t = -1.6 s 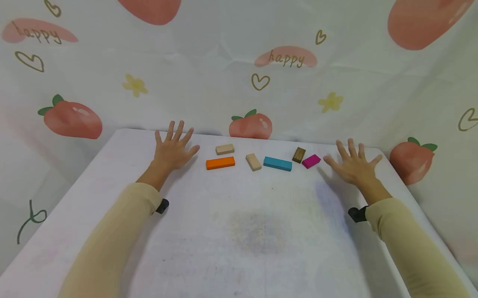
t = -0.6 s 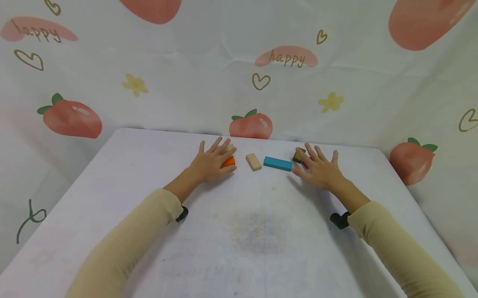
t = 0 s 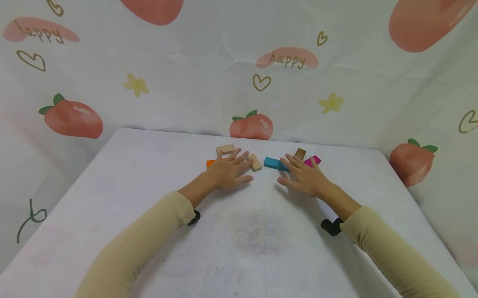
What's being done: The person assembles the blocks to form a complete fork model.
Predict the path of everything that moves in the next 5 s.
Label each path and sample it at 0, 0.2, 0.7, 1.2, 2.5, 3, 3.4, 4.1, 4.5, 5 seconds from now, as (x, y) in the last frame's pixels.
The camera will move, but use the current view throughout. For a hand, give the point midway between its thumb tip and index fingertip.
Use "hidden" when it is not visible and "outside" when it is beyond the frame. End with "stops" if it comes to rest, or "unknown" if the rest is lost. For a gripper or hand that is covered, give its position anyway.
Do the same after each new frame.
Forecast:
light wooden block: (255, 162) (255, 162) (254, 164) (254, 166) (255, 179) (256, 193) (261, 198) (263, 202) (264, 205) (264, 207)
long blue block: (278, 164) (278, 164) (278, 164) (278, 165) (276, 178) (275, 180) (275, 179) (268, 178) (264, 180) (264, 182)
right hand: (279, 170) (278, 171) (276, 174) (278, 176) (278, 190) (277, 189) (276, 180) (267, 179) (263, 183) (263, 185)

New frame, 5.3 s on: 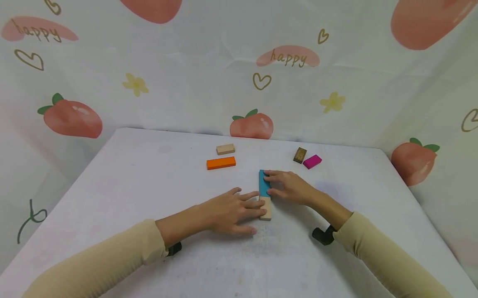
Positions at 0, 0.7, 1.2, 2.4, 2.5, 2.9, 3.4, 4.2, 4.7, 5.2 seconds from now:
long orange block: (221, 163) (221, 163) (221, 163) (228, 162) (229, 162) (237, 162) (249, 162) (261, 166) stops
left hand: (259, 224) (260, 226) (257, 221) (218, 173) (221, 172) (228, 171) (240, 171) (252, 173) stops
right hand: (264, 187) (264, 188) (263, 195) stops

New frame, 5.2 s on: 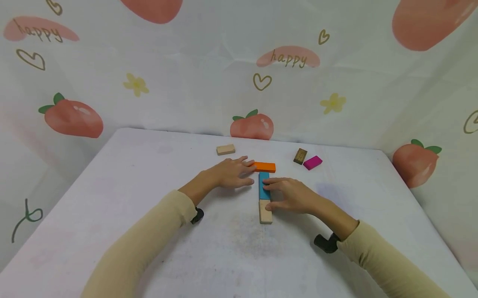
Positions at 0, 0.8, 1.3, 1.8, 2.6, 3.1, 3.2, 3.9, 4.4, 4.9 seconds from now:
light wooden block: (226, 149) (226, 149) (226, 149) (226, 149) (226, 150) (227, 151) (228, 152) (233, 151) (239, 152) (245, 155)
left hand: (253, 175) (256, 178) (256, 178) (249, 165) (221, 155) (222, 159) (223, 161) (231, 161) (238, 163) unknown

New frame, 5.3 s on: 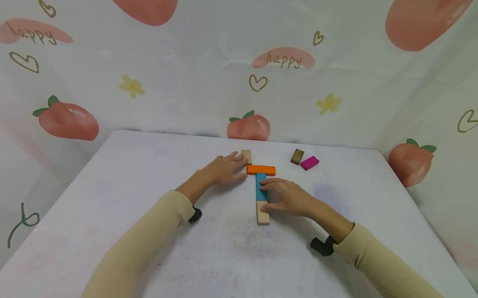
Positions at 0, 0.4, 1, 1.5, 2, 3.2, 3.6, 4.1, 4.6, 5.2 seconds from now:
dark brown block: (297, 156) (297, 156) (297, 156) (297, 156) (297, 156) (297, 156) (297, 156) (289, 154) (276, 153) (266, 155)

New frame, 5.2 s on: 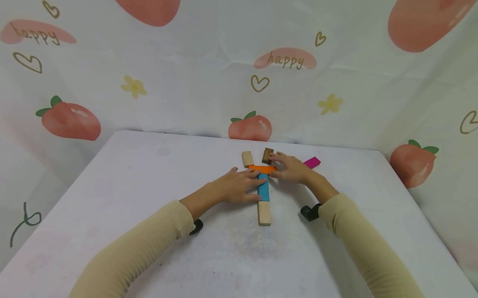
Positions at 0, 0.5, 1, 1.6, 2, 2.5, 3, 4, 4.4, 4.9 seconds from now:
magenta block: (312, 163) (312, 163) (312, 163) (312, 163) (312, 163) (312, 163) (312, 163) (306, 162) (298, 160) (287, 159)
right hand: (268, 167) (265, 170) (264, 172) (263, 173) (263, 172) (263, 172) (287, 170) (305, 169) (297, 167) (285, 167)

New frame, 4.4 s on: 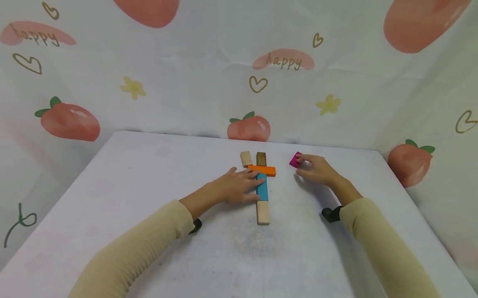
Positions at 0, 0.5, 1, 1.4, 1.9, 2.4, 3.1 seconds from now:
magenta block: (297, 160) (285, 159) (276, 159) stops
right hand: (295, 166) (283, 167) (275, 168) stops

